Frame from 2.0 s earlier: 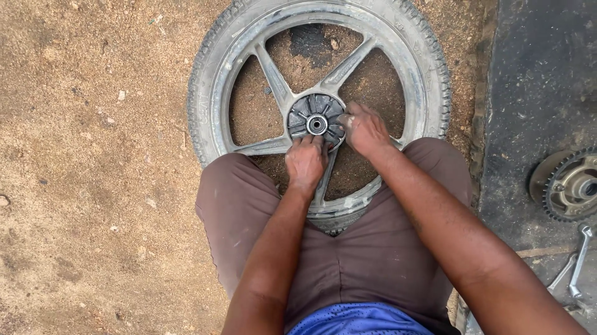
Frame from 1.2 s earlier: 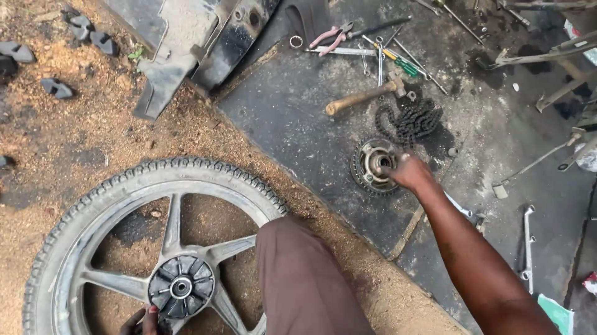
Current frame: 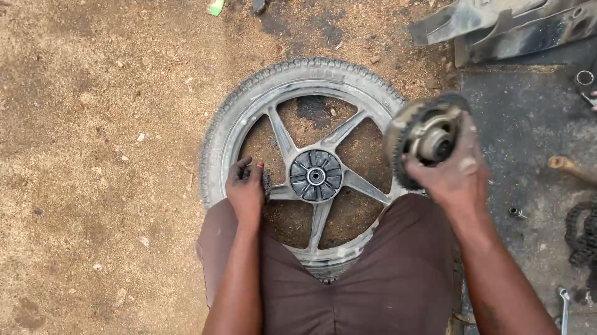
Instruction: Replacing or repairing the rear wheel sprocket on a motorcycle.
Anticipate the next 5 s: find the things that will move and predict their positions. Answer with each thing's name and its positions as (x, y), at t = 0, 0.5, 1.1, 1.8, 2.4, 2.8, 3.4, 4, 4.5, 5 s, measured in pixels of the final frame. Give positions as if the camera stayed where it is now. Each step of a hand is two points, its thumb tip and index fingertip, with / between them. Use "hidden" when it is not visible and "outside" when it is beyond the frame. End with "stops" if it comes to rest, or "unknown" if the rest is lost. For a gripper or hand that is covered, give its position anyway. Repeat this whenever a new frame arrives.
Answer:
toothed metal sprocket with hub carrier: (428, 140) (348, 174) (310, 179) (307, 177) (308, 173) (309, 174) (309, 175) (311, 167) (313, 175) (305, 174)
dark crumpled rag: (263, 181) (267, 183) (270, 180) (274, 179) (277, 168) (275, 165) (278, 177) (289, 170) (298, 164) hidden
left hand: (258, 164)/(248, 160) (261, 165)/(253, 162) (265, 164)/(257, 160) (272, 174)/(270, 169) (278, 169)/(280, 166) (278, 168)/(280, 164) (284, 181)/(281, 179) (290, 132)/(295, 126) (287, 155)/(287, 151) (279, 153)/(280, 145)
right hand: (410, 167)/(467, 117) (367, 173)/(358, 166) (309, 199)/(326, 153) (342, 168)/(354, 145) (352, 173)/(359, 170) (352, 176)/(362, 171) (350, 166)/(355, 161) (358, 183)/(357, 185) (366, 176)/(368, 173) (359, 170)/(363, 168)

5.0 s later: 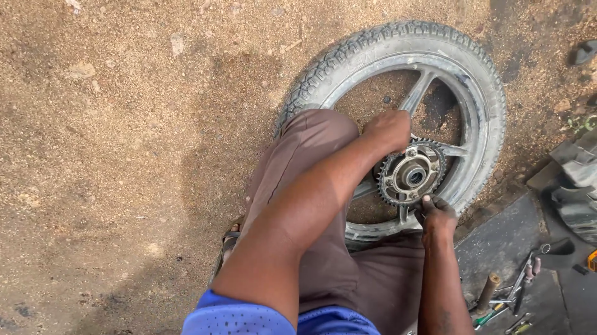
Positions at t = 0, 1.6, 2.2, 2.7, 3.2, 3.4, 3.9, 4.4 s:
toothed metal sprocket with hub carrier: (411, 174) (409, 164) (395, 152) (390, 158) (395, 163) (399, 161) (400, 139) (434, 122)
dark crumpled rag: hidden (477, 247) hidden hidden (459, 285) (466, 283) (507, 275) (412, 189)
left hand: (400, 134)/(400, 126) (387, 181)/(425, 142) (381, 172)/(409, 133) (374, 177)/(407, 138) (381, 177)/(411, 145) (382, 179)/(414, 145) (387, 164)/(410, 116) (414, 141)/(460, 89)
right hand: (425, 196)/(425, 194) (487, 249)/(487, 239) unknown

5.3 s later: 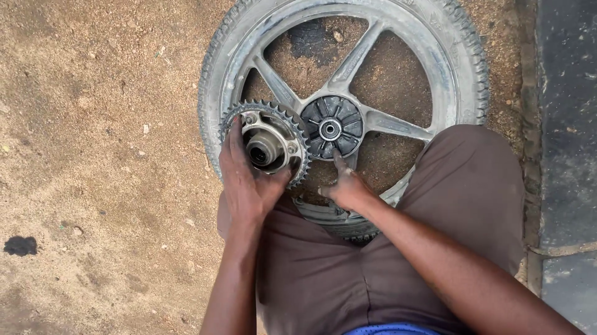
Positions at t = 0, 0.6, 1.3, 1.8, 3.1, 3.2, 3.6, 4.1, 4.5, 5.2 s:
toothed metal sprocket with hub carrier: (265, 146) (287, 141) (308, 138) (329, 121) (357, 101) (358, 99) (370, 90) (350, 99) (332, 109) (332, 109)
dark crumpled rag: (336, 200) (332, 190) (358, 156) (447, 116) (481, 97) (480, 96) (475, 96) (468, 97) (435, 108) (393, 122)
left hand: (287, 164)/(234, 117) (299, 166)/(258, 113) (304, 164)/(272, 113) (308, 163)/(278, 119) (327, 140)/(303, 108) (329, 137)/(306, 106) (338, 135)/(320, 92) (326, 142)/(320, 89) (284, 123)/(258, 100) (302, 132)/(264, 118)
right hand: (320, 192)/(340, 147) (324, 176)/(329, 154) (356, 136)/(359, 128) (473, 83)/(467, 77) (500, 71)/(492, 68) (500, 70)/(491, 67) (495, 69)/(486, 67) (486, 70)/(480, 65) (451, 75)/(448, 68) (370, 119)/(391, 112)

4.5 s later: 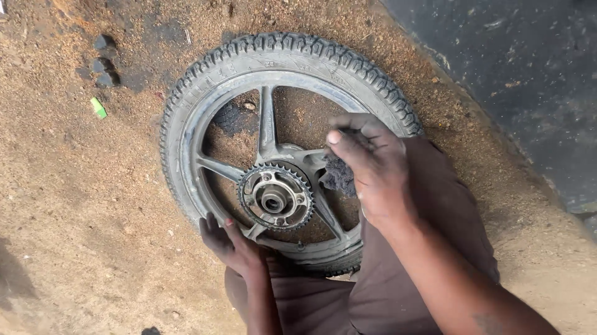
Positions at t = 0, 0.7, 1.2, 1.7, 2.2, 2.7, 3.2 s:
dark crumpled rag: (339, 174) (341, 152) (278, 286) outside outside outside outside
left hand: (241, 214)/(208, 208) (262, 209)/(228, 209) (258, 280)/(281, 234) outside/(194, 274) outside outside outside
right hand: (334, 139)/(334, 123) (318, 161)/(336, 140) (282, 290)/(259, 262) outside outside outside unknown

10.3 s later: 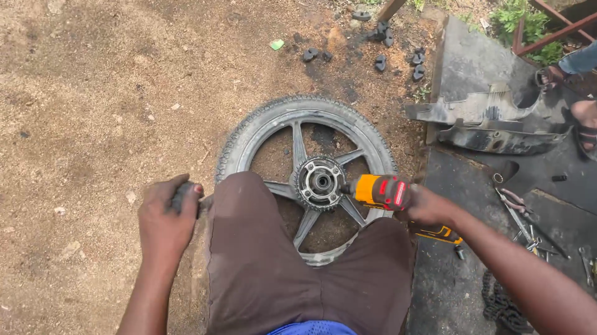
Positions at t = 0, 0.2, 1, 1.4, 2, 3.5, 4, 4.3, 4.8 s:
dark crumpled rag: (182, 195) (253, 193) hidden hidden hidden hidden hidden hidden hidden
orange cordless impact wrench: (396, 203) (381, 184) (378, 157) (344, 169) (371, 156) (363, 149) (344, 155) (337, 141) (326, 156)
left hand: (196, 189)/(186, 180) (263, 184)/(258, 175) (299, 153)/(293, 159) (298, 150)/(292, 157) (297, 142)/(291, 148) stops
right hand: (398, 215)/(393, 201) (378, 196)/(373, 184) (365, 161)/(368, 160) (334, 161)/(336, 164) (362, 158)/(363, 150) (356, 156)/(356, 153) (333, 158)/(332, 154) (333, 150)/(335, 141) (319, 154)/(319, 155)

